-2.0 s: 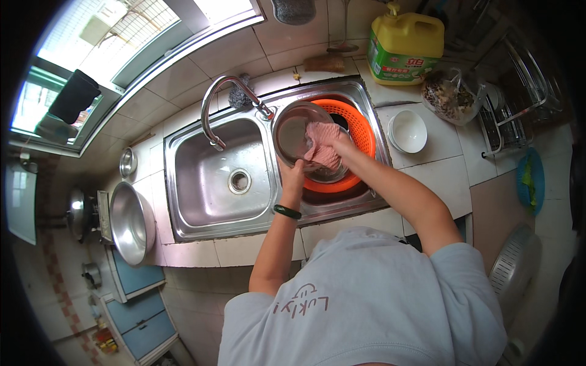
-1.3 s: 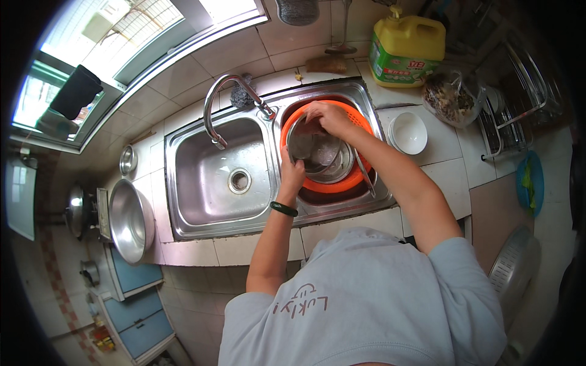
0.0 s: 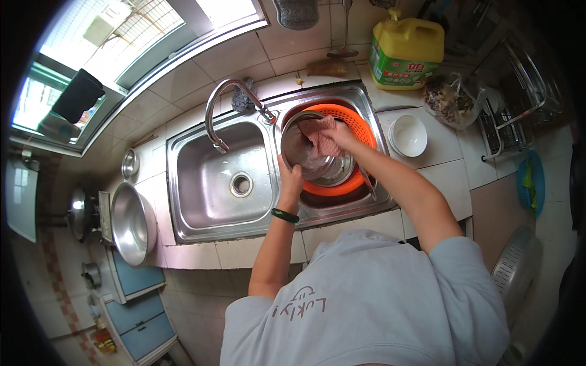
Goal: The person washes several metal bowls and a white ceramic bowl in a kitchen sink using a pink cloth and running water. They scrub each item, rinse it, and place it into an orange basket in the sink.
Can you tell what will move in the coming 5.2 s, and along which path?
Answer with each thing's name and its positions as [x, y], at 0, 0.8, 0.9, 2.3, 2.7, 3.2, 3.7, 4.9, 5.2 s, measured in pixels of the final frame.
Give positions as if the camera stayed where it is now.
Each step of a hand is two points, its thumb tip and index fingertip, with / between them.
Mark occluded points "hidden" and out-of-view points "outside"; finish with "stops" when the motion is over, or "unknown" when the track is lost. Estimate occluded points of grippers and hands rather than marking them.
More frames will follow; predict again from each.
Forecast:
small steel bowl: [307, 142] [323, 153] [323, 154] [311, 147] [308, 141] [323, 144] [326, 146] [318, 148] [319, 146]
pink cloth: [320, 134] [306, 134] [305, 133] [325, 137] [331, 145] [308, 151] [309, 149] [309, 164] [317, 142]
left hand: [298, 166]/[289, 149] [306, 164]/[299, 143] [305, 164]/[298, 143] [297, 169]/[288, 147] [301, 166]/[289, 147] [310, 165]/[308, 148] [312, 167]/[312, 152] [309, 172]/[310, 156] [309, 171]/[308, 155]
right hand: [321, 133]/[316, 128] [319, 126]/[306, 125] [317, 125]/[305, 124] [325, 133]/[319, 128] [326, 143]/[327, 133] [310, 159]/[304, 149] [313, 150]/[307, 147] [311, 170]/[312, 168] [315, 148]/[315, 140]

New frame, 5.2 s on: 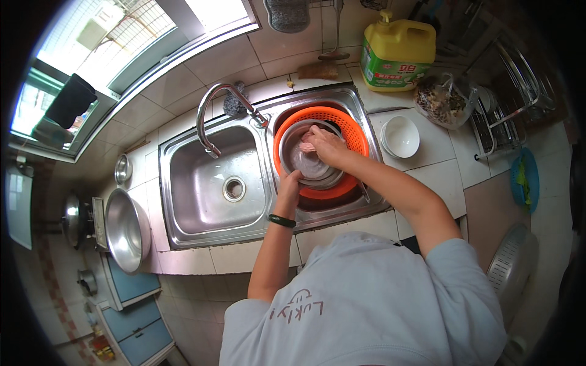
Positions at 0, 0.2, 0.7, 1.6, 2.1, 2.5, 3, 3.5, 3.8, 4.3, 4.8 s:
small steel bowl: [311, 149] [312, 149] [317, 150] [317, 153] [312, 149] [315, 156] [323, 149] [327, 157] [316, 159] [311, 137] [332, 153]
pink cloth: [309, 145] [299, 162] [300, 161] [301, 130] [313, 138] [320, 171] [341, 133] [313, 125] [336, 146] [332, 152] [325, 127]
left hand: [302, 174]/[300, 158] [303, 174]/[302, 158] [304, 174]/[301, 156] [307, 173]/[308, 164] [304, 174]/[304, 158] [300, 174]/[300, 158] [323, 173]/[322, 167] [331, 179]/[334, 174] [329, 171]/[331, 168] [328, 152]/[330, 149] [336, 164]/[333, 155]
right hand: [308, 151]/[307, 143] [303, 167]/[299, 161] [302, 167]/[301, 166] [305, 137]/[306, 131] [321, 139]/[321, 134] [324, 167]/[327, 166] [345, 142]/[349, 129] [310, 129]/[307, 122] [330, 127]/[319, 127] [333, 146]/[332, 128] [326, 125]/[312, 130]

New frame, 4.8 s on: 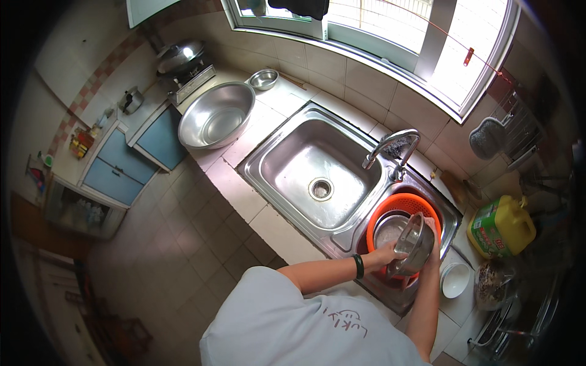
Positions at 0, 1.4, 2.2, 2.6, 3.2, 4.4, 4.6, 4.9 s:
small steel bowl: [412, 244] [399, 221] [406, 217] [404, 218] [405, 205] [457, 251] stops
pink cloth: [429, 226] [428, 218] [388, 256] [429, 247] [417, 255] [428, 275] [418, 268] [408, 248]
left hand: [408, 254]/[410, 247] [395, 234]/[394, 229] [391, 212]/[389, 205] [380, 214]/[383, 201] [380, 211]/[380, 195] [433, 233]/[432, 231] [396, 216]/[399, 209] [382, 221]/[383, 214]
right hand: [431, 226]/[421, 219] [417, 231]/[432, 214] [419, 237]/[401, 226] [439, 242]/[438, 233] [434, 253]/[431, 243] [440, 275]/[442, 268] [430, 265]/[431, 259] [410, 239]/[420, 235]

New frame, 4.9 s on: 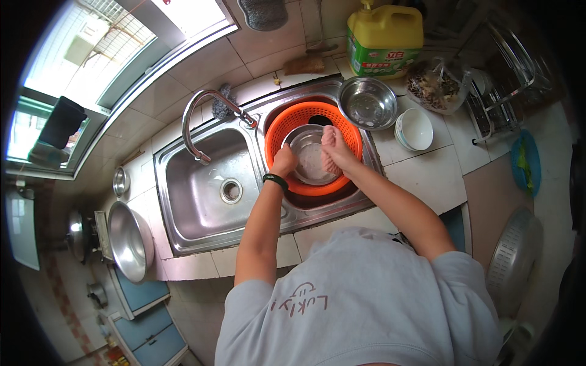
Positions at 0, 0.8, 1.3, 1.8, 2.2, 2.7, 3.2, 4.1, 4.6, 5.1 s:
small steel bowl: [311, 155] [315, 156] [314, 154] [318, 156] [317, 157] [311, 155] [297, 153] [304, 150] [290, 149] [287, 144]
pink cloth: [330, 149] [321, 161] [296, 155] [311, 154] [326, 164] [291, 155] [318, 143] [297, 154] [318, 147] [315, 145]
left hand: [291, 155]/[287, 149] [298, 166]/[290, 155] [301, 161]/[295, 149] [301, 165]/[293, 156] [302, 168]/[293, 157] [295, 164]/[288, 150] [290, 168]/[273, 150] [291, 165]/[278, 147] [281, 163]/[275, 138] [278, 160]/[274, 136]
right hand: [321, 143]/[326, 129] [324, 167]/[325, 166] [298, 161]/[292, 153] [306, 154]/[308, 152] [322, 169]/[326, 165] [293, 161]/[288, 149] [314, 163]/[310, 148] [291, 162]/[290, 160] [329, 150]/[319, 141] [332, 148]/[318, 135]

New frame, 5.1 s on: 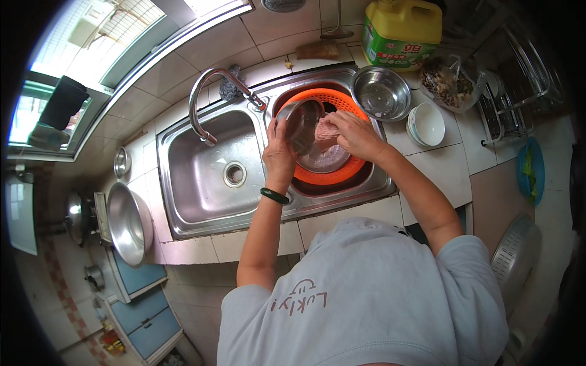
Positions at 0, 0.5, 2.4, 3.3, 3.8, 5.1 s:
small steel bowl: [300, 128] [325, 150] [308, 131] [301, 121] [319, 138] [323, 133]
pink cloth: [326, 132] [319, 133] [329, 127] [312, 150] [290, 109] [295, 143]
left hand: [286, 145]/[283, 120] [303, 162]/[295, 139] [293, 152]/[279, 133] [290, 151]/[275, 130] [304, 154]/[293, 131] [305, 156]/[298, 132]
right hand: [343, 135]/[329, 121] [321, 132]/[318, 117] [327, 126]/[321, 117] [311, 146]/[307, 145] [298, 113]/[296, 106] [293, 140]/[290, 138]

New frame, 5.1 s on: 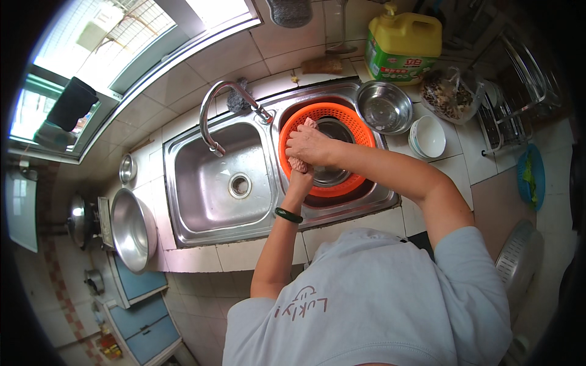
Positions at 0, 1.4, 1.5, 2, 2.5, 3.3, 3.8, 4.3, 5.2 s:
small steel bowl: [328, 146] [306, 138] [305, 134] [317, 147] [315, 146] [328, 154] [301, 138] [319, 151] [316, 148]
pink cloth: [300, 156] [320, 131] [320, 145] [317, 126] [319, 133] [303, 146] [318, 164] [309, 124] [305, 158]
left hand: [310, 168]/[303, 145] [300, 165]/[284, 142] [298, 163]/[280, 142] [305, 168]/[291, 143] [302, 170]/[287, 145] [307, 167]/[299, 143] [295, 166]/[275, 145] [304, 169]/[294, 147] [307, 171]/[306, 157]
right hand: [299, 153]/[295, 151] [317, 129]/[317, 124] [316, 139]/[318, 136] [315, 126]/[308, 115] [317, 134]/[312, 127] [315, 135]/[305, 136] [317, 162]/[314, 159] [321, 126]/[313, 115] [317, 165]/[312, 163]

